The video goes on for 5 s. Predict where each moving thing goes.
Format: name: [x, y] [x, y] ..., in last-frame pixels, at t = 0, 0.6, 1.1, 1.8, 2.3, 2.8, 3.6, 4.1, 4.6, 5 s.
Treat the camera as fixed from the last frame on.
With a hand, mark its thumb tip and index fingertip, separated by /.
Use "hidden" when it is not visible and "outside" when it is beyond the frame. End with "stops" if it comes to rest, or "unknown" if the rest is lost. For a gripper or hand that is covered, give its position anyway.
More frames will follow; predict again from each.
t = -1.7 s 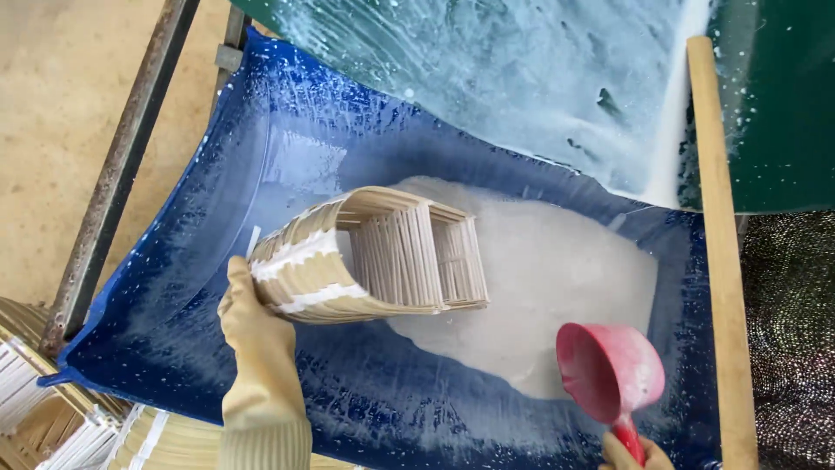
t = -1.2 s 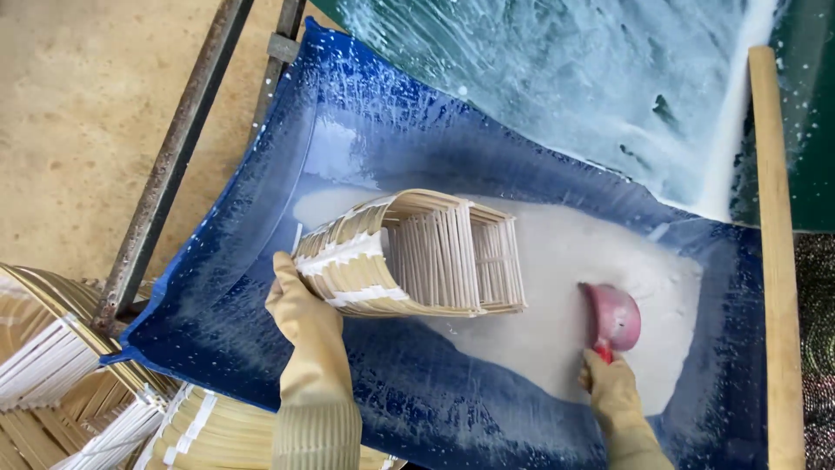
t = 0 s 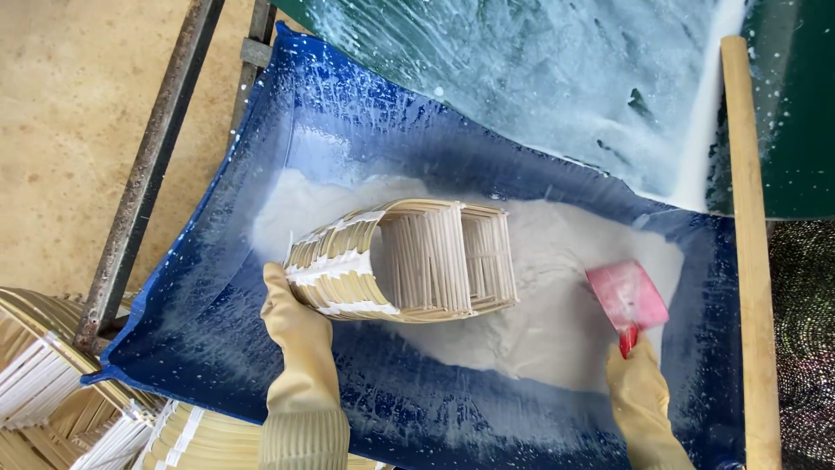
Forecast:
bundle of bent bamboo frames: [399, 260] [398, 260] [397, 264] [399, 265] [395, 269] [403, 271] [476, 263] [476, 266] [444, 252] [368, 265]
pink plastic ladle: [626, 298] [573, 289] [537, 254] [581, 317] [528, 218] [620, 294] [697, 266] [663, 207] [657, 172] [647, 320]
left hand: [314, 297]/[286, 274] [325, 295]/[289, 280] [323, 301]/[288, 281] [321, 304]/[286, 279] [322, 302]/[286, 282] [323, 310]/[288, 281] [387, 323]/[387, 294] [400, 321]/[429, 301] [359, 311]/[363, 270] [244, 296]/[259, 286]
right hand: [607, 345]/[625, 333] [603, 350]/[593, 349] [553, 335]/[580, 298] [603, 361]/[597, 366] [535, 297]/[543, 268] [603, 348]/[627, 332] [752, 374]/[710, 355] [713, 352]/[715, 297] [652, 315]/[684, 261] [623, 356]/[636, 356]

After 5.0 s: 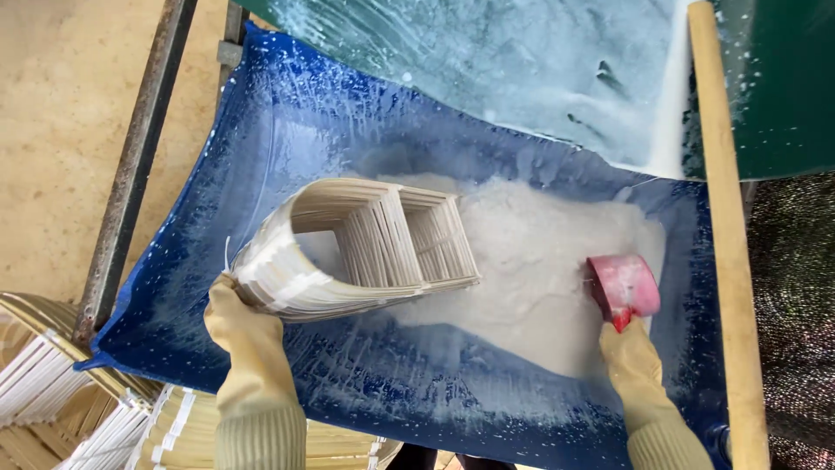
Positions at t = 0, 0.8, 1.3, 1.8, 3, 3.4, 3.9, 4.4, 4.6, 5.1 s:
bundle of bent bamboo frames: [354, 248] [360, 253] [365, 249] [364, 250] [428, 254] [428, 239] [419, 231] [392, 245] [380, 252] [486, 216]
pink plastic ladle: [622, 287] [480, 192] [579, 227] [606, 305] [607, 156] [622, 134] [557, 298] [557, 289] stops
left hand: [235, 281]/[249, 272] [225, 268]/[254, 263] [232, 264]/[262, 271] [238, 269]/[264, 271] [339, 307]/[346, 281] [341, 300]/[340, 274] [337, 288]/[336, 254] [305, 285]/[294, 277] [296, 289]/[286, 278] [241, 277]/[261, 264]
right hand: [602, 323]/[615, 323] [499, 267]/[501, 243] [568, 294]/[591, 269] [590, 334]/[589, 340] [645, 262]/[652, 219] [614, 254]/[657, 202] [549, 336]/[572, 298] [467, 291]/[458, 282] [463, 299]/[462, 294] [535, 234]/[528, 229]

